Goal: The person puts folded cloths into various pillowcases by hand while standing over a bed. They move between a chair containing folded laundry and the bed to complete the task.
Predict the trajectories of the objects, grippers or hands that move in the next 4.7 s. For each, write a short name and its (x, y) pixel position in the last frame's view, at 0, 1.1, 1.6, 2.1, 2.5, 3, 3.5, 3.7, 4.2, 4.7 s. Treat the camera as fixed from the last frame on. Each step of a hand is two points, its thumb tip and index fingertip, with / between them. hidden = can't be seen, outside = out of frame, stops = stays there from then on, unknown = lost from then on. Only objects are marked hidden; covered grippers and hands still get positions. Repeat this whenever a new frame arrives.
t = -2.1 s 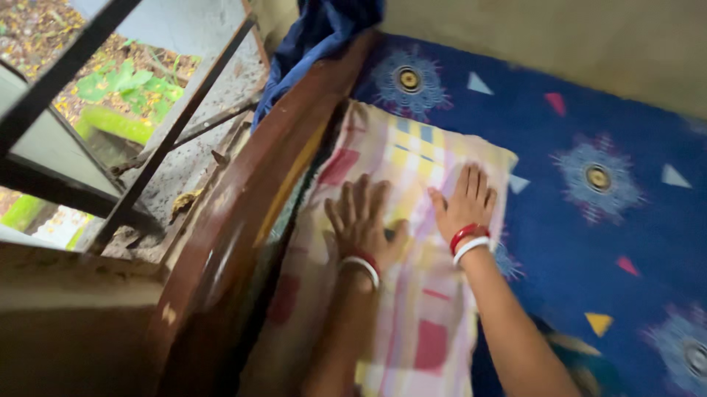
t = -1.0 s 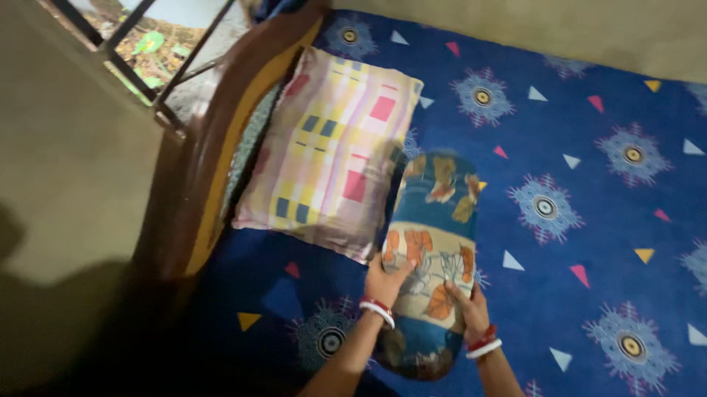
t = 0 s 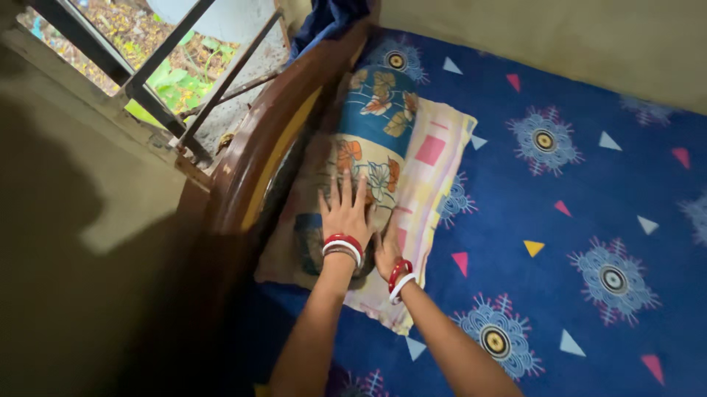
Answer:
left hand: (374, 206)/(362, 173) outside unknown
right hand: (374, 231)/(395, 210) outside outside unknown

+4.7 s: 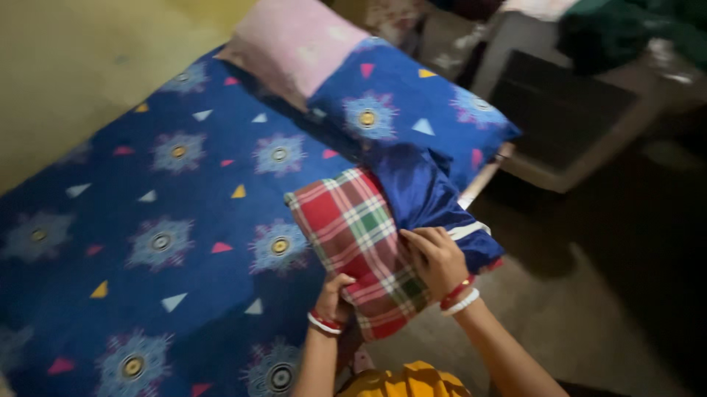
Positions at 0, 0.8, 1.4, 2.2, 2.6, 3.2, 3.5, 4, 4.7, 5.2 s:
red plaid cushion: (365, 251) (280, 263) (280, 263) (280, 263) (280, 263) (280, 263) (280, 263) (292, 255) (299, 264) (311, 247)
navy and purple zippered cushion cover: (429, 204) (329, 215) (356, 179) (414, 40) (409, 123) (413, 107) stops
left hand: (349, 280)/(353, 262) (310, 249)/(297, 250) (305, 195)/(295, 183) (351, 64)/(347, 60) (392, 186)/(384, 184) (394, 191)/(383, 185) (363, 201)/(354, 194) (253, 293)/(238, 301) (253, 292)/(250, 301) (273, 300)/(260, 308)
right hand: (412, 245)/(405, 232) (396, 230)/(398, 221) (414, 156)/(407, 159) (498, 0)/outside (488, 113)/(491, 109) (477, 122)/(502, 109) (438, 136)/(454, 113) (334, 232)/(344, 230) (316, 197)/(334, 208) (304, 178)/(306, 167)

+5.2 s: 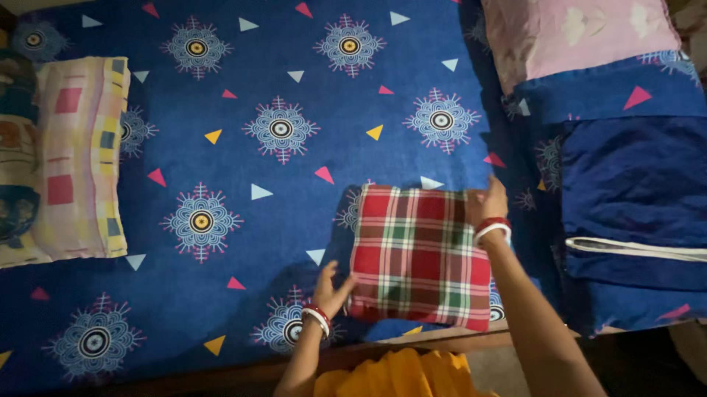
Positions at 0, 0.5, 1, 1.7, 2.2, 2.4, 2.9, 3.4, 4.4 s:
red plaid cushion: (421, 256) (419, 249) (427, 245) (437, 228) (436, 229) (433, 232) (425, 239) (607, 334) outside
left hand: (353, 271)/(337, 262) (342, 223)/(340, 219) (384, 198)/(372, 203) (424, 256)/(420, 224) (425, 238)/(425, 207) (425, 230)/(418, 197) (395, 250)/(352, 223) (503, 289)/(497, 270) outside
right hand: (471, 187)/(482, 176) (375, 243)/(381, 221) (480, 283)/(480, 300) (426, 247)/(437, 222) (425, 229)/(448, 202) (424, 223)/(458, 198) (467, 244)/(502, 239) (620, 333)/(620, 319) outside

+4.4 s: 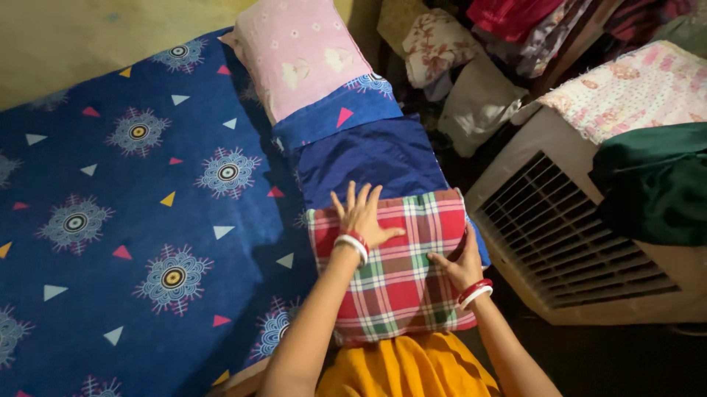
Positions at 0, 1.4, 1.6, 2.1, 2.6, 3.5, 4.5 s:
red plaid cushion: (392, 265) (380, 243) (378, 250) (386, 241) (395, 252) (395, 248) (386, 250)
navy and purple zippered cushion cover: (370, 168) (359, 153) (364, 150) (365, 154) (367, 157) (373, 153) (377, 162)
left hand: (398, 229)/(378, 191) (422, 156)/(419, 156) (434, 170)/(431, 166) (325, 195)/(322, 190) (310, 201)/(307, 191) (347, 206)/(353, 188) (444, 193)/(446, 191)
right hand: (428, 255)/(464, 218) (407, 219)/(430, 189) (404, 213)/(423, 189) (375, 223)/(368, 205) (334, 281)/(326, 257) (422, 237)/(431, 206) (442, 201)/(449, 195)

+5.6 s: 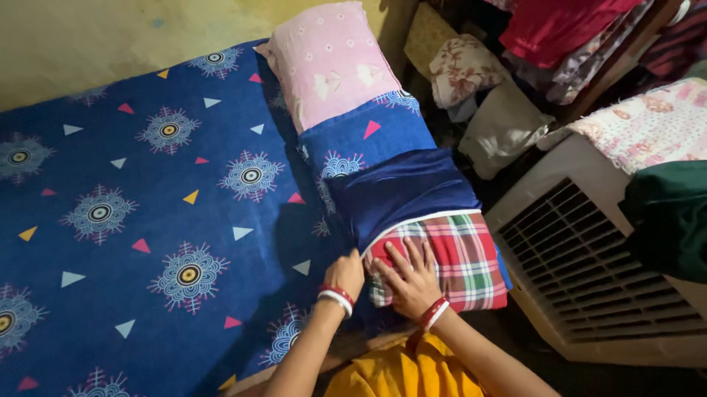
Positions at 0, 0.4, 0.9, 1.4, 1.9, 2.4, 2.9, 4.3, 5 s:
red plaid cushion: (433, 256) (437, 259) (422, 261) (435, 257) (427, 254) (416, 225) (428, 230) (440, 226) (459, 234)
navy and purple zippered cushion cover: (400, 193) (405, 195) (393, 188) (391, 186) (398, 179) (436, 175) (428, 175) (413, 186) (417, 189)
left hand: (355, 259)/(354, 260) (362, 246)/(364, 224) (446, 202)/(454, 194) (473, 192)/(474, 188) (479, 201)/(476, 198) (498, 229)/(498, 227) (390, 201)/(382, 184) (386, 256)/(379, 255) (446, 230)/(451, 210)
right hand: (387, 288)/(374, 260) (395, 313)/(371, 279) (488, 280)/(492, 278) (469, 266)/(475, 257) (454, 253)/(460, 256) (463, 242)/(465, 235) (425, 249)/(415, 249) (407, 241)/(399, 239) (486, 245)/(490, 245)

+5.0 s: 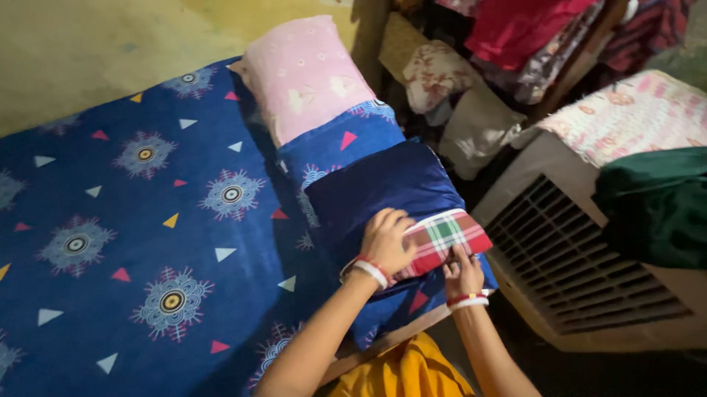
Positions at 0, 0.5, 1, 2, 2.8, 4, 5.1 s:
red plaid cushion: (431, 240) (430, 255) (428, 251) (373, 273) hidden hidden (410, 262)
navy and purple zippered cushion cover: (381, 202) (381, 202) (387, 201) (405, 204) (402, 207) (410, 193) (381, 224)
left hand: (410, 242)/(412, 223) (472, 225)/(467, 224) (422, 230)/(425, 221) (347, 249)/(369, 245) (326, 252)/(362, 255) (351, 278)/(360, 272) (403, 295)/(391, 274)
right hand: (458, 249)/(462, 248) (442, 238)/(451, 231) (460, 245)/(461, 241) (392, 270)/(391, 260) (387, 278)/(387, 286) (454, 216)/(465, 207) (430, 241)/(431, 236)

